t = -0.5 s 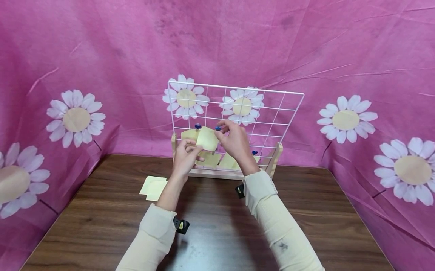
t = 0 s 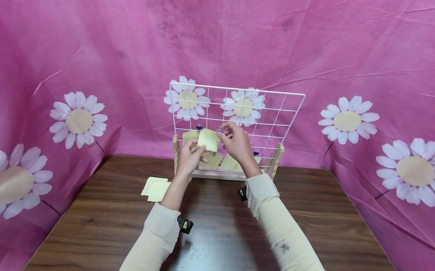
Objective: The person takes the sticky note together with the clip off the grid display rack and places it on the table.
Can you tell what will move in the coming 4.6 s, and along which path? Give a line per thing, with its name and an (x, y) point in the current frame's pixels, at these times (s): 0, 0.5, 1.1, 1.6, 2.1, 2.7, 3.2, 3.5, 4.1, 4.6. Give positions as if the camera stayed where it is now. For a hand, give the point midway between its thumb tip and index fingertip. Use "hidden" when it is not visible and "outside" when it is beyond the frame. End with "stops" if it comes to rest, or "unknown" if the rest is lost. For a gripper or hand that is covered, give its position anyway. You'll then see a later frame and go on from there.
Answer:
yellow sticky note: (208, 140) (208, 140) (208, 141) (208, 144) (204, 151) (194, 158) (187, 165) (187, 169) (186, 178) (189, 181)
light blue heart wooden clip: (219, 132) (219, 133) (219, 133) (221, 136) (228, 144) (238, 156) (246, 163) (250, 166) (258, 175) (264, 179)
left hand: (208, 145) (207, 144) (205, 147) (204, 150) (199, 157) (190, 166) (184, 174) (183, 177) (181, 186) (184, 189)
right hand: (222, 131) (223, 131) (224, 130) (227, 134) (234, 141) (244, 154) (249, 162) (253, 166) (263, 174) (269, 180)

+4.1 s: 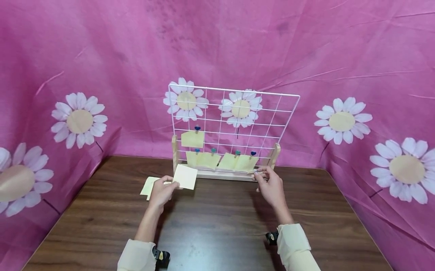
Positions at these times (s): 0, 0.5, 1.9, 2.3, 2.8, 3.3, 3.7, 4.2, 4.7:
yellow sticky note: (185, 177) (188, 180) (186, 184) (186, 184) (185, 187) stops
light blue heart wooden clip: (256, 174) (261, 178) (266, 191) (265, 192) (262, 193) stops
left hand: (180, 185) (183, 188) (177, 189) (179, 190) (176, 191) (177, 193) (178, 192) (180, 189) (186, 177)
right hand: (260, 174) (266, 179) (275, 196) (274, 197) (271, 198) (271, 195) (268, 190) (261, 182) (249, 172)

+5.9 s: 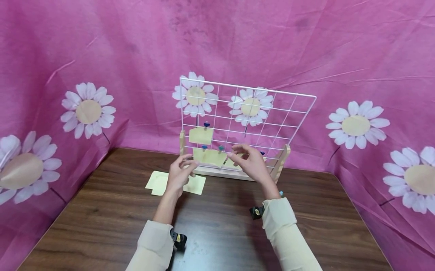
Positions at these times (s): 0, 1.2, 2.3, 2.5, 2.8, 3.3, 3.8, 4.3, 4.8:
dark blue heart wooden clip: (207, 126) (207, 126) (207, 126) (206, 127) (207, 127) (207, 127) (211, 128) (218, 132) (230, 141)
left hand: (198, 159) (199, 148) (200, 145) (198, 145) (196, 143) (192, 142) (189, 142) (192, 146) (195, 150)
right hand: (234, 152) (217, 130) (208, 123) (208, 123) (208, 123) (208, 125) (212, 123) (223, 128) (236, 138)

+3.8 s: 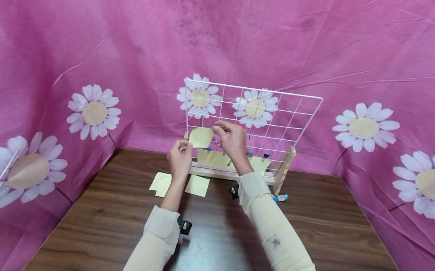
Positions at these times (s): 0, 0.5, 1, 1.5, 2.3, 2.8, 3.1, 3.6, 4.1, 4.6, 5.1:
yellow sticky note: (201, 138) (203, 139) (205, 141) (207, 148) (209, 160) (208, 168) (207, 169) (209, 177) (209, 181) (209, 185) (211, 186)
dark blue heart wooden clip: (215, 129) (223, 134) (234, 143) (245, 152) (256, 167) (261, 174) (266, 174) (271, 181) (274, 186) (278, 189) (277, 193)
left hand: (193, 143) (196, 147) (199, 152) (201, 158) (201, 169) (200, 177) (200, 179) (201, 185) (201, 190) (200, 193) (202, 194)
right hand: (217, 124) (227, 130) (240, 140) (253, 149) (263, 166) (269, 175) (274, 176) (279, 181) (283, 187) (287, 191) (286, 194)

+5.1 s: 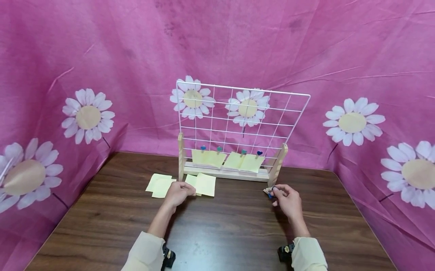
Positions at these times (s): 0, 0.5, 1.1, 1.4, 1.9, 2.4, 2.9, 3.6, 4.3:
yellow sticky note: (205, 184) (206, 183) (208, 182) (208, 182) (213, 180) stops
left hand: (198, 193) (198, 192) (198, 192) (198, 193) (198, 188) (211, 186) (220, 181) (229, 178) (238, 176)
right hand: (280, 190) (280, 190) (279, 194) (279, 194) (279, 191) (275, 180) (274, 172) (270, 165) (269, 160)

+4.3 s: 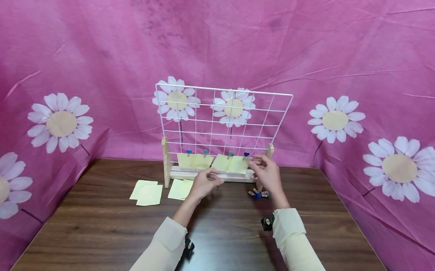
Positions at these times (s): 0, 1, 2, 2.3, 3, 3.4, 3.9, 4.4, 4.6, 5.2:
yellow sticky note: (239, 165) (239, 165) (238, 165) (236, 168) (230, 172) (226, 173) (220, 174) (216, 179) (213, 181) (207, 187)
dark blue heart wooden clip: (246, 155) (247, 155) (247, 157) (249, 157) (252, 163) (252, 166) (254, 169) (254, 174) (255, 177) (255, 186)
left hand: (225, 179) (233, 173) (233, 172) (230, 175) (224, 179) (219, 181) (212, 183) (208, 188) (205, 190) (200, 196)
right hand: (256, 161) (250, 153) (251, 155) (256, 153) (258, 159) (260, 162) (261, 167) (260, 172) (261, 175) (263, 185)

